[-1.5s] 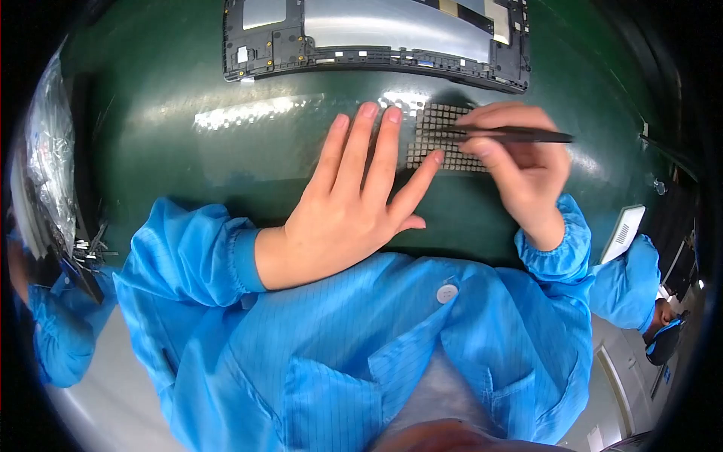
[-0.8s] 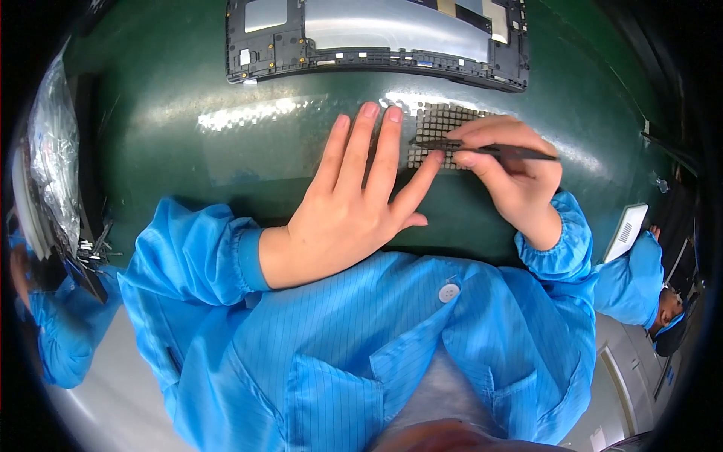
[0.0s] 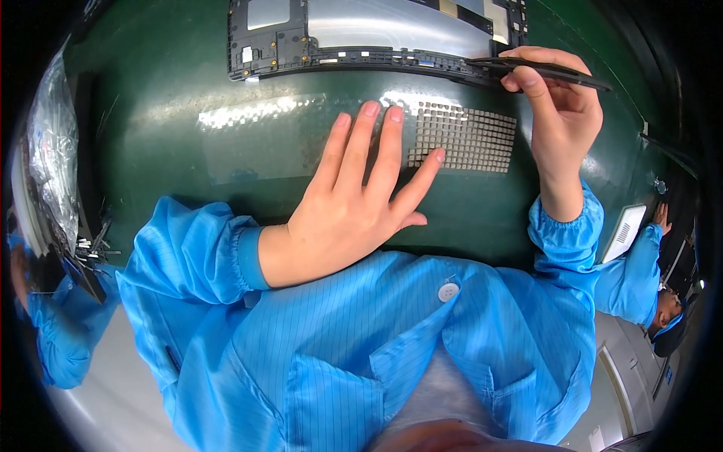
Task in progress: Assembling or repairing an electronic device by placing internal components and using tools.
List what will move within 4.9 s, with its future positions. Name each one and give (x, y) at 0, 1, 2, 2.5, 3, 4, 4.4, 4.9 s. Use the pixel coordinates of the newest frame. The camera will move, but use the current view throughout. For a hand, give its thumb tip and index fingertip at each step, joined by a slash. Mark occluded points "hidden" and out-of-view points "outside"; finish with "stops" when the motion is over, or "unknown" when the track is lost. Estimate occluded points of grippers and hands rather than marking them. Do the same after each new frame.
black tweezers: (540, 71) (492, 153) (483, 52) (482, 143) (500, 138) (481, 71) (476, 151) (481, 171)
right hand: (524, 72)/(526, 51) (455, 164)/(467, 142) (449, 56)/(446, 26) (456, 158)/(462, 129) (474, 149)/(482, 121) (451, 85)/(457, 49) (449, 164)/(456, 137) (448, 177)/(458, 156)

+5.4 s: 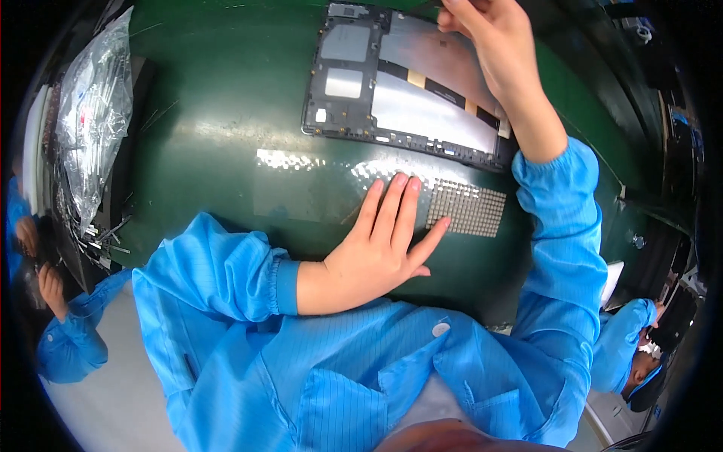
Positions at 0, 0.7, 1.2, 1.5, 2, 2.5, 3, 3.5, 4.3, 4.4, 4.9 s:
black tweezers: hidden hidden outside (589, 121) (574, 134) (567, 128) (561, 123) (562, 123) (569, 118) stops
tablet chassis with black frame and silver panel: (409, 86) (409, 86) (409, 86) (409, 86) (362, 9) outside outside stops
right hand: (446, 4)/(444, 2) outside (445, 2)/outside (584, 110)/(579, 104) (569, 126)/(566, 122) (563, 120)/(562, 118) (555, 116)/(556, 117) (560, 115)/(559, 116) (563, 111)/(561, 108) stops

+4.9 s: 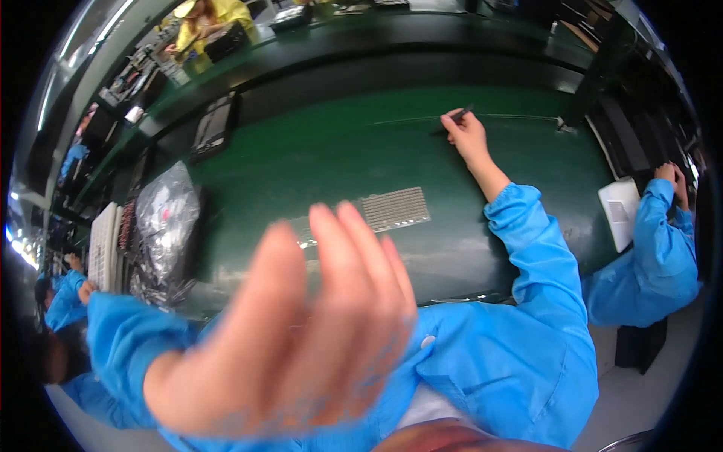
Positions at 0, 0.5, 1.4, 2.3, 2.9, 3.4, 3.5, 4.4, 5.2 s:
black tweezers: (454, 119) (448, 118) (462, 120) (468, 125) (465, 129) (456, 122) (453, 120) (446, 122) (457, 130)
left hand: (347, 280)/(361, 249) (408, 362)/(516, 447) (368, 232)/(375, 217) (380, 242)/(386, 208) (373, 250)/(386, 224) (361, 242)/(375, 220) (361, 242)/(375, 220) (353, 235)/(364, 220) (354, 240)/(359, 236)
right hand: (443, 117)/(446, 118) (440, 118)/(444, 119) (450, 120)/(452, 118) (459, 126)/(459, 123) (457, 129)/(457, 126) (441, 122)/(446, 122) (440, 122)/(444, 122) (434, 124)/(438, 126) (445, 128)/(441, 114)

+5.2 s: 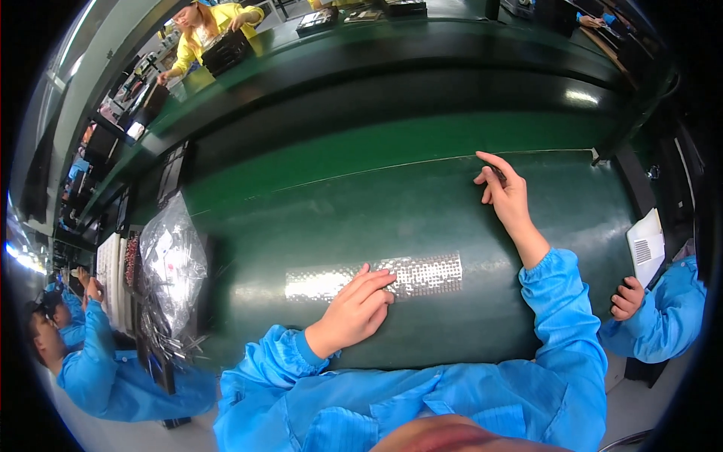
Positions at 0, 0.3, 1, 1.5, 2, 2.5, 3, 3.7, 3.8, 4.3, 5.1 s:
left hand: (383, 304)/(389, 302) (385, 303)/(392, 299) (388, 299)/(398, 289) (387, 299)/(397, 291) (413, 344)/(435, 333) (438, 382)/(473, 370) (435, 378)/(463, 359) (430, 376)/(460, 359) (427, 368)/(460, 358) (421, 361)/(453, 362) unknown
right hand: (484, 171)/(480, 154) (480, 177)/(478, 166) (476, 182)/(475, 170) (477, 183)/(475, 172) (474, 183)/(474, 168) (474, 175)/(474, 163) (476, 179)/(476, 168) (478, 187)/(477, 174) stops

